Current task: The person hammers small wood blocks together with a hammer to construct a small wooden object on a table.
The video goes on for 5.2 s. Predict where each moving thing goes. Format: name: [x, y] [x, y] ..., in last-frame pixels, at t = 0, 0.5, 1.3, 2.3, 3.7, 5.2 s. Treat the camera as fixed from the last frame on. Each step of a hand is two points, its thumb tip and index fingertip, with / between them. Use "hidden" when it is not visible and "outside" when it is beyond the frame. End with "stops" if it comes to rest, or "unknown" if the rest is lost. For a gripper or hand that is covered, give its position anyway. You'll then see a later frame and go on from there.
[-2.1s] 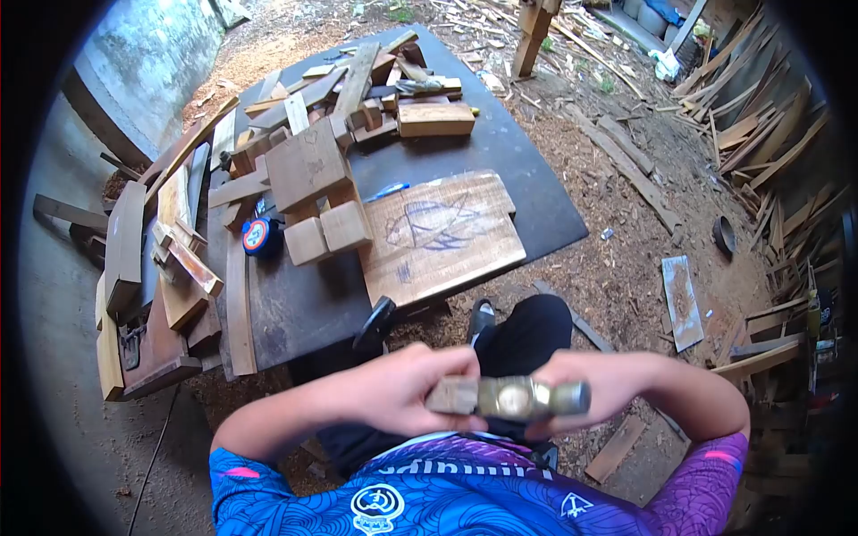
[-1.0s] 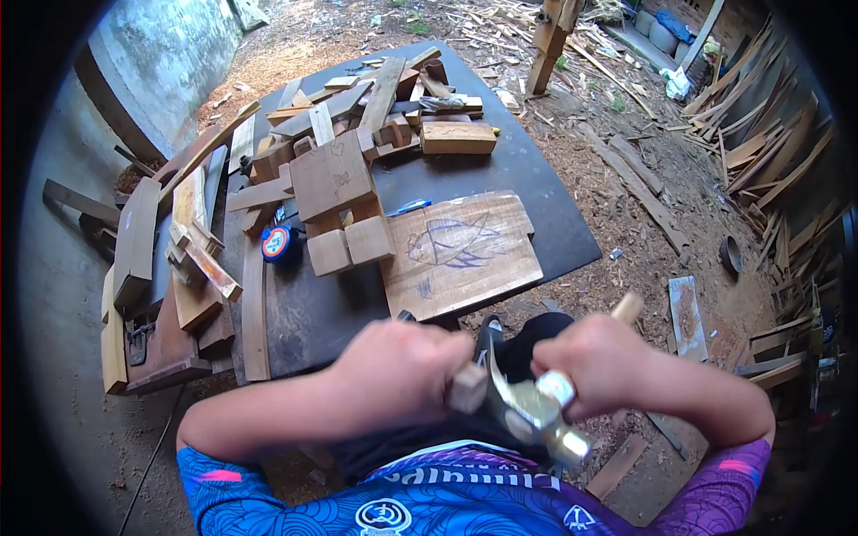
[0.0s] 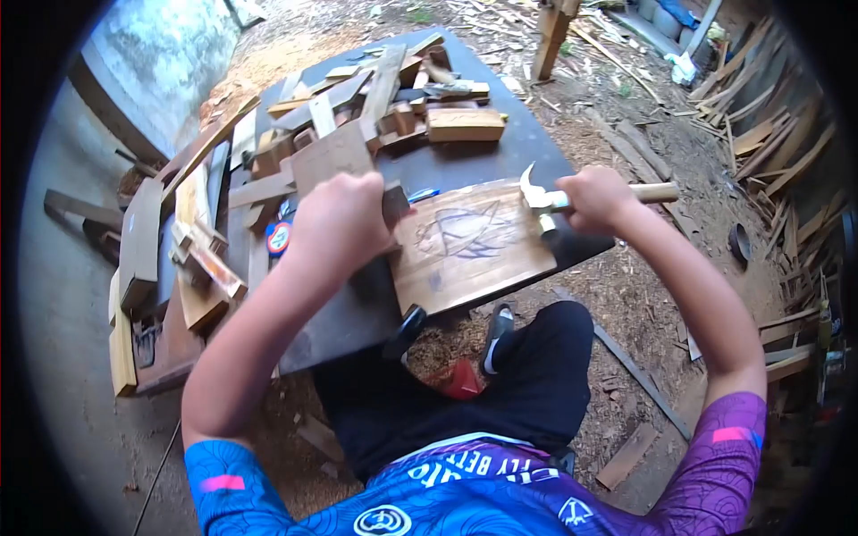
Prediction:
claw hammer with wooden handle: [587, 197] [557, 211] [578, 280] [557, 217] [573, 303] [577, 265]
small wood block with a nail: [391, 206] [403, 215] [470, 298] [460, 220] [469, 211] [462, 308]
left hand: [415, 214]/[369, 208] [440, 226]/[400, 228] [513, 350]/[495, 308] [483, 250]/[433, 234] [479, 200]/[485, 223] [481, 337]/[461, 329]
right hand: [564, 209]/[568, 204] [541, 221]/[546, 212] [553, 311]/[542, 304] [526, 231]/[534, 210] [604, 360]/[575, 290] [621, 284]/[617, 257]

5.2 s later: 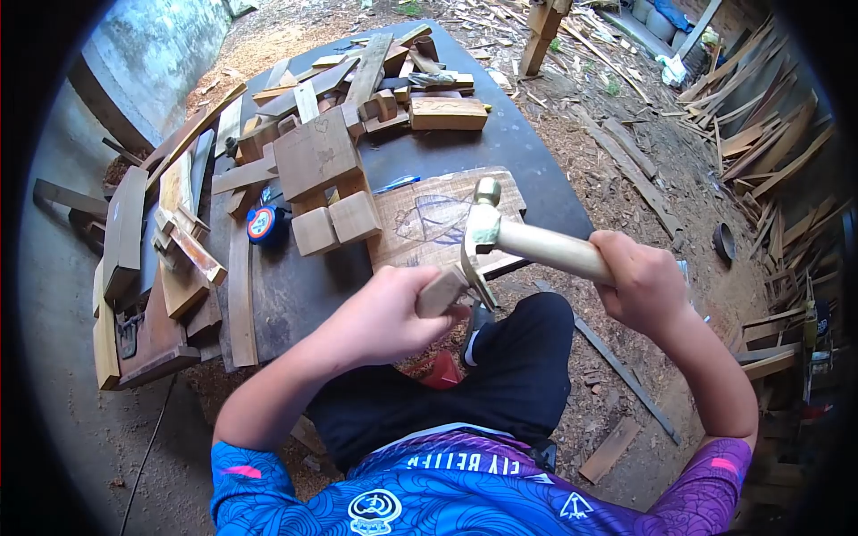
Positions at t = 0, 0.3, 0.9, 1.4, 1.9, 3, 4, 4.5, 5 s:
claw hammer with wooden handle: [556, 251] [572, 204] [585, 265] [569, 294] [561, 287] [539, 327] [548, 260] [553, 324] [558, 348]
small wood block with a nail: [440, 292] [436, 276] [444, 314] [433, 359] [403, 327] [427, 361] [414, 316] [431, 275] [458, 289]
left hand: [459, 321]/[439, 313] [464, 298]/[443, 288] [449, 330]/[445, 306] [421, 398]/[436, 366] [410, 368]/[401, 341] [437, 394]/[451, 377] [410, 323]/[398, 300] [434, 302]/[415, 262] [464, 308]/[460, 262]
right hand: [601, 271]/[597, 243] [635, 229]/[635, 207] [632, 245]/[628, 230] [618, 273]/[612, 256] [611, 308]/[603, 283] [580, 345]/[565, 321] [601, 294]/[598, 268] [521, 376]/[521, 354] [522, 388]/[516, 359]

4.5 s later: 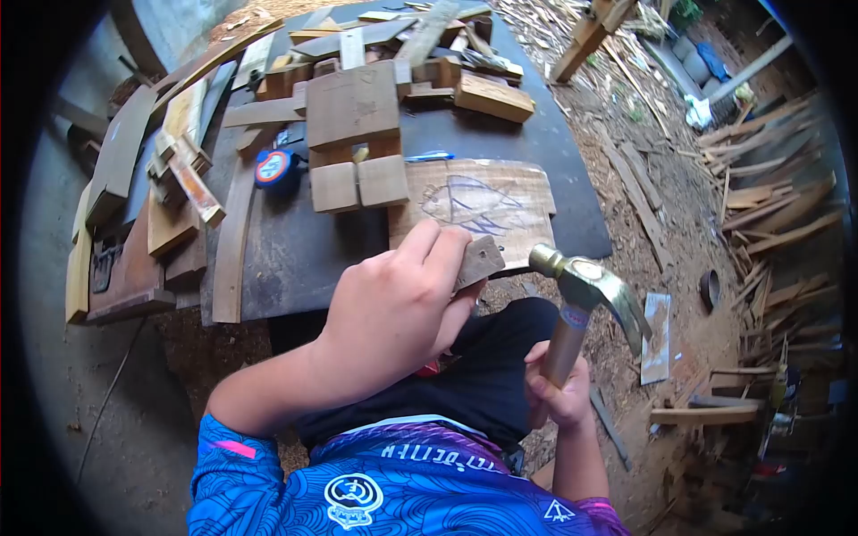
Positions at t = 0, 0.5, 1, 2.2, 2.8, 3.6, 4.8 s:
claw hammer with wooden handle: [567, 335] [567, 360] [586, 347] [545, 448] [615, 519] [691, 442] [606, 351]
small wood block with a nail: [472, 264] [497, 284] [471, 277] [455, 453] [426, 464] [334, 491] [544, 239]
left hand: [467, 293]/[459, 246] [498, 305]/[505, 256] [501, 294]/[486, 275] [447, 470]/[464, 440] outside [407, 506]/[344, 490] [553, 256]/[553, 227]
right hand: [527, 382]/[528, 359] [527, 394]/[523, 364] [556, 366]/[563, 327] [521, 474]/[516, 450] outside [657, 431]/[669, 420] [593, 373]/[611, 311]

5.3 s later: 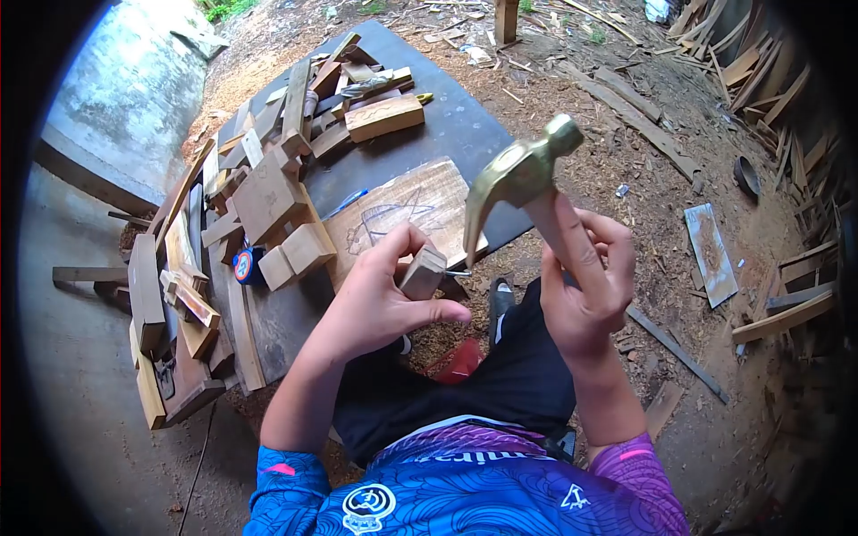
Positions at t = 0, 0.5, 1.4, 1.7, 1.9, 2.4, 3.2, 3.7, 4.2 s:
claw hammer with wooden handle: [558, 228] [498, 259] [507, 283] [477, 346] [428, 378] [455, 375] [580, 355] [588, 370] [631, 305]
small wood block with a nail: [421, 273] [374, 243] [374, 223] [389, 228] [388, 232] [384, 266] [388, 325] [428, 423] [463, 350]
left hand: [465, 310]/[430, 263] [418, 259]/[384, 238] [380, 192]/[398, 220] [387, 194]/[407, 231] [386, 194]/[409, 230] [398, 219]/[386, 280] [424, 326]/[418, 331] [445, 445]/[448, 430] [467, 384]/[469, 367]
right hand: [552, 248]/[554, 201] [508, 294]/[502, 231] [587, 329]/[581, 268] [675, 491]/[637, 429] outside/[539, 478] [443, 500]/[460, 489] unknown

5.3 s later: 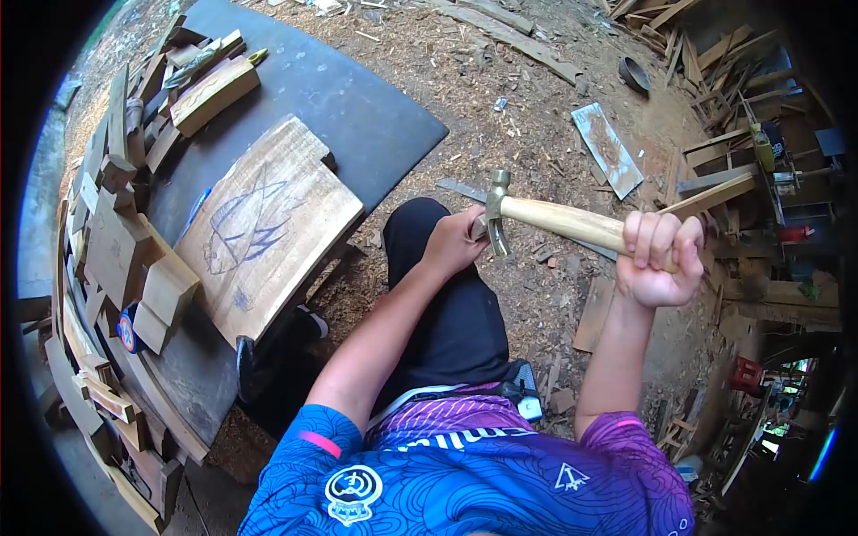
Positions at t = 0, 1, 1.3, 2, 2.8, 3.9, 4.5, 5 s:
claw hammer with wooden handle: [583, 226] [581, 190] [571, 229] [500, 238] [492, 273] [472, 284] [471, 318] [542, 325]
small wood block with a nail: [477, 228] [494, 238] [475, 230] [386, 263] [406, 259] [388, 333] [329, 381] [226, 460]
left hand: [491, 236]/[487, 220] [497, 248]/[488, 242] [484, 234]/[472, 233] [413, 273]/[391, 259] [422, 253]/[403, 275] [390, 301]/[401, 337] [353, 394]/[329, 379] [245, 500]/[234, 417]
right hand: [698, 247]/[682, 259] [674, 160]/[671, 176] [658, 227]/[653, 244] [599, 187]/[586, 211] [514, 291]/[518, 288] [512, 287]/[519, 283] [518, 326]/[511, 314] [538, 379]/[497, 331]

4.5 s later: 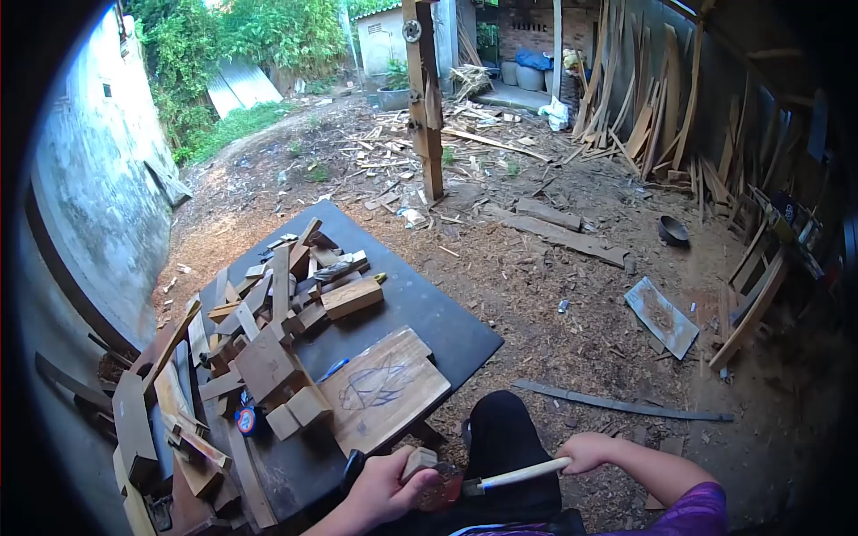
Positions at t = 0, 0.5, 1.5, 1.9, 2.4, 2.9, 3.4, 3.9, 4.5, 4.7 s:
claw hammer with wooden handle: [527, 473] [534, 424] [446, 418] [435, 415] [435, 456] [557, 358] [437, 462] [461, 439] [432, 461] [410, 460]
small wood block with a nail: [418, 466] [359, 464] [349, 468] [339, 462] [358, 480] [275, 464] [348, 480] [377, 477] [376, 482] [364, 485]
left hand: [432, 472]/[417, 469] [365, 476]/[368, 452] [377, 484]/[349, 448] [368, 480]/[339, 443] [380, 504]/[354, 466] [263, 456]/[282, 474] [376, 501]/[352, 462] [404, 502]/[379, 465] [391, 496]/[376, 469] [380, 500]/[369, 473]
right hand: [565, 475]/[561, 468] [530, 447]/[515, 433] [436, 452]/[417, 415] [417, 439]/[405, 408] [428, 487]/[403, 469] [537, 370]/[536, 365] [417, 476]/[410, 462] [444, 445]/[435, 413] [436, 461]/[422, 428] [405, 472]/[397, 438]

